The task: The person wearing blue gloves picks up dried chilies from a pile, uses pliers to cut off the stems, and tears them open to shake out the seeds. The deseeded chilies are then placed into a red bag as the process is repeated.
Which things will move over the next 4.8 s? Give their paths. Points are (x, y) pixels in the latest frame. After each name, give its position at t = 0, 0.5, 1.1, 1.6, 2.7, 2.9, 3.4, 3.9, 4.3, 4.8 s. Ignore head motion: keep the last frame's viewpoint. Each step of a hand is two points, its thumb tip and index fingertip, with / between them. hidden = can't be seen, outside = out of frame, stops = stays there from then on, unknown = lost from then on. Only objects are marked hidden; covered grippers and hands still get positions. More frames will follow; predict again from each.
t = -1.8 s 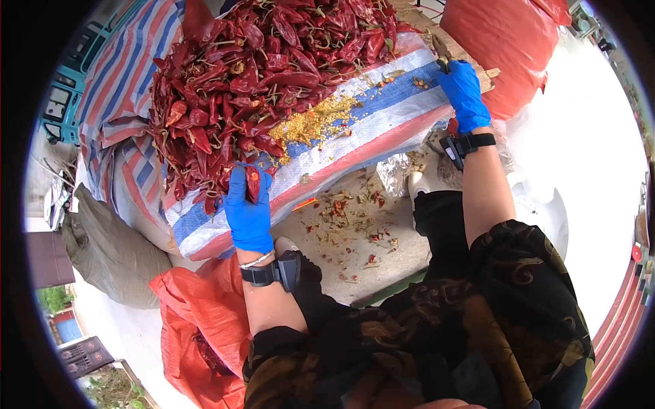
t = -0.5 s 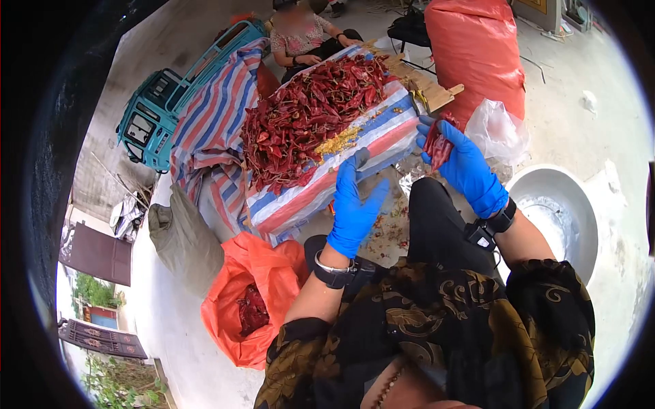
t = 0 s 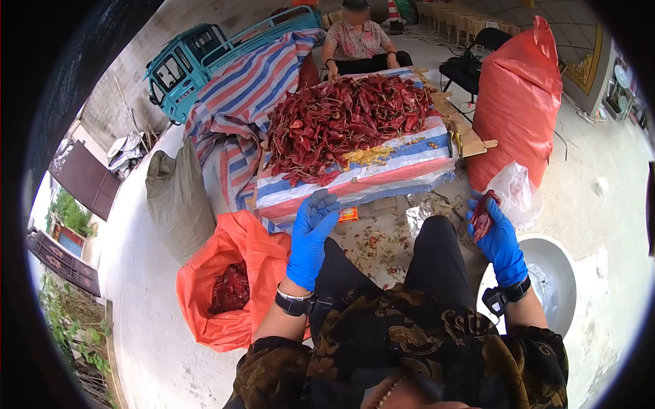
bunch of dried red chilies: (483, 215) (330, 237) (255, 249) (227, 274) hidden hidden hidden hidden hidden hidden
left hand: (334, 216)/(327, 192) (348, 251)/(324, 212) (276, 250)/(254, 229) (228, 275)/(208, 263) (227, 249)/(215, 236) (227, 250)/(216, 238) (216, 254)/(208, 244) (185, 265)/(174, 247) (179, 276)/(173, 259) (189, 274)/(182, 258)
right hand: (494, 202)/(477, 195) (328, 235)/(318, 226) (295, 252)/(289, 236) (358, 226)/(344, 219) (509, 173)/(516, 109) (534, 183)/(551, 117) (564, 189)/(563, 168) (610, 265)/(641, 155) unknown

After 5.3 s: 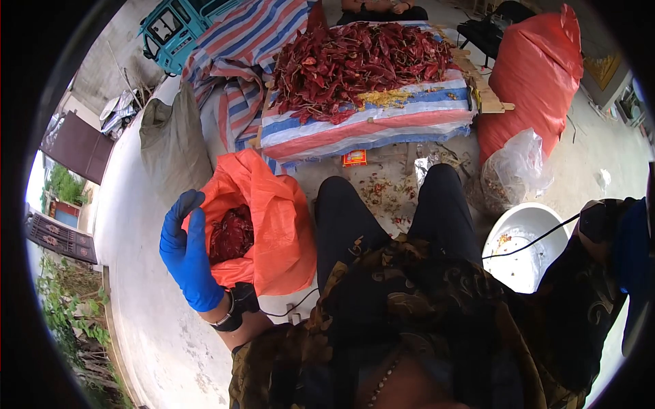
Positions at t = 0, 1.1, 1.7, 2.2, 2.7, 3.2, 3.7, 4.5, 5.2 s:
bunch of dried red chilies: hidden hidden hidden hidden (342, 116) (355, 98) (370, 96) (355, 100) (360, 97)
left hand: (195, 214)/(190, 195) (244, 200)/(238, 178) (312, 110)/(309, 99) (314, 93)/(312, 90) (312, 97)/(310, 93) (359, 104)/(352, 96) (373, 102)/(369, 98) (366, 99)/(354, 96) (367, 101)/(358, 86)

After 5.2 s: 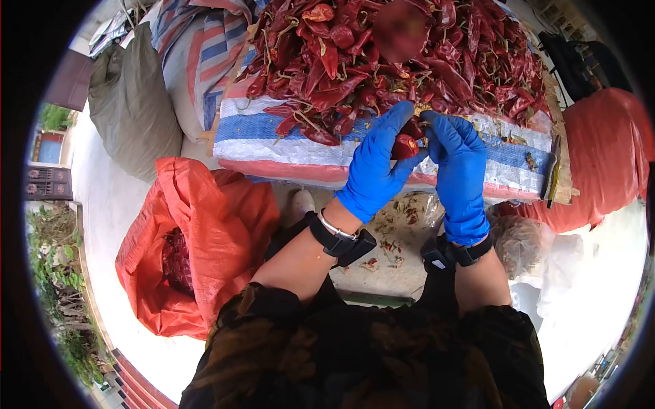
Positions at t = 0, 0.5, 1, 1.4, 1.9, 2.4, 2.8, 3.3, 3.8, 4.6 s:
bunch of dried red chilies: (406, 142) (413, 146) (412, 156) (413, 146) (387, 134) (388, 144) (384, 130) (404, 142) (405, 149) (377, 131)
left hand: (416, 153)/(412, 117) (427, 158)/(417, 136) (424, 165)/(420, 139) (420, 150)/(415, 133) (414, 147)/(389, 116) (408, 146)/(391, 119) (406, 139)/(385, 117) (422, 151)/(404, 118) (422, 162)/(419, 142) (406, 142)/(384, 116)
right hand: (440, 122)/(433, 117) (437, 133)/(430, 130) (439, 131)/(427, 129) (457, 120)/(440, 119) (463, 104)/(479, 78) (460, 109)/(453, 95) (456, 119)/(453, 92) (427, 134)/(425, 123) (432, 131)/(429, 129) (473, 115)/(481, 100)

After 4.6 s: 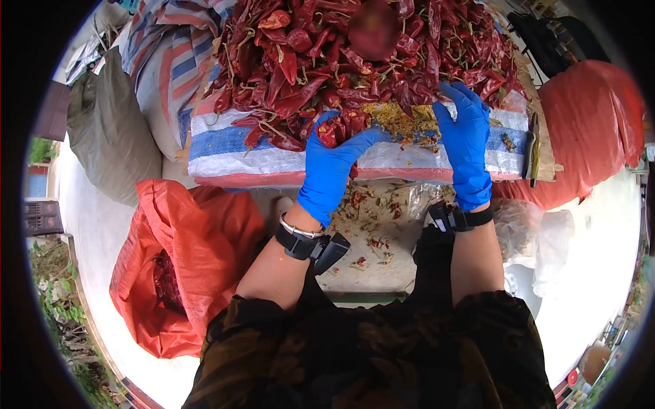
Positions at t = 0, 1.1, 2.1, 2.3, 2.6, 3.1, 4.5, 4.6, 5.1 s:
bunch of dried red chilies: (341, 131) (336, 128) (365, 138) (368, 144) (366, 152) (359, 144) (323, 131) (323, 130) (328, 125)
left hand: (371, 139)/(348, 115) (366, 129)/(362, 116) (390, 149)/(371, 119) (394, 159)/(381, 131) (396, 163)/(386, 146) (390, 149)/(388, 154) (352, 130)/(355, 124) (352, 127)/(356, 122) (356, 126)/(346, 111)
right hand: (440, 102)/(447, 86) (433, 103)/(440, 89) (389, 129)/(387, 120) (396, 127)/(392, 122) (400, 127)/(390, 124) (392, 135)/(389, 128) (399, 108)/(415, 100) (400, 111)/(414, 104) (372, 139)/(374, 122)

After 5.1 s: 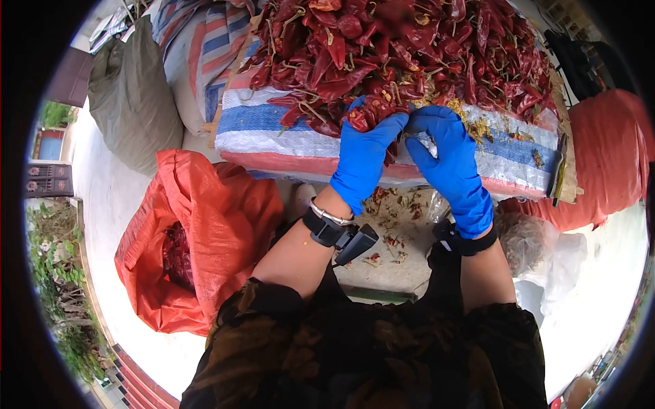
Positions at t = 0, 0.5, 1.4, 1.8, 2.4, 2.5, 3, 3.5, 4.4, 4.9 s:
bunch of dried red chilies: (375, 115) (406, 135) (398, 134) (386, 124) (373, 120) (373, 119) (375, 117) (375, 118) (358, 116) (376, 117)
left hand: (403, 120)/(395, 104) (424, 144)/(413, 120) (421, 141)/(420, 121) (416, 137)/(412, 119) (407, 124)/(398, 110) (405, 130)/(401, 120) (407, 121)/(405, 106) (401, 125)/(401, 118) (386, 122)/(384, 110) (400, 124)/(399, 112)
right hand: (417, 136)/(422, 119) (443, 128)/(435, 118) (508, 113)/(500, 103) (466, 118)/(459, 80) (450, 113)/(447, 84) (454, 114)/(448, 91) (428, 121)/(428, 102) (417, 115)/(413, 93) (423, 109)/(424, 90) (441, 118)/(435, 108)

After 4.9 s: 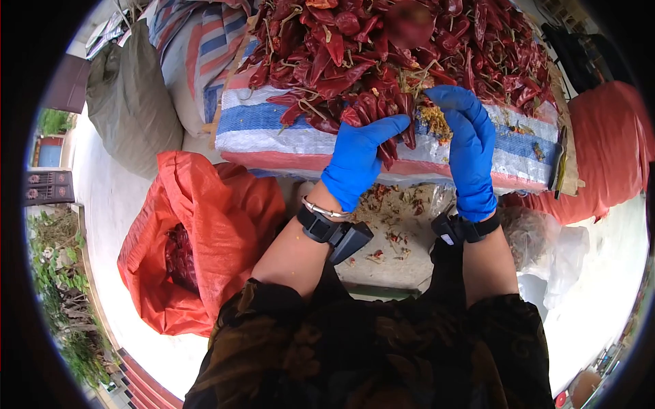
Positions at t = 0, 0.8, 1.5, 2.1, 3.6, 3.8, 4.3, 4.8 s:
pliers with yellow-black handles: (560, 161) (560, 161) (560, 161) (560, 159) (462, 196) (448, 216) (451, 208) (451, 209)
bunch of dried red chilies: (376, 112) (405, 138) (392, 125) (375, 114) (369, 147) (374, 150) (373, 154) (369, 138)
left hand: (400, 119)/(398, 107) (423, 147)/(412, 124) (422, 132)/(408, 112) (401, 118)/(390, 100) (381, 120)/(391, 132) (379, 116)/(390, 136) (389, 125)/(394, 133) (405, 140)/(404, 116)
right hand: (440, 112)/(434, 102) (441, 116)/(430, 111) (471, 116)/(478, 114) (563, 171)/(565, 168) (468, 250)/(478, 165) (471, 282)/(424, 245) (458, 251)/(455, 191) (466, 247)/(466, 194)

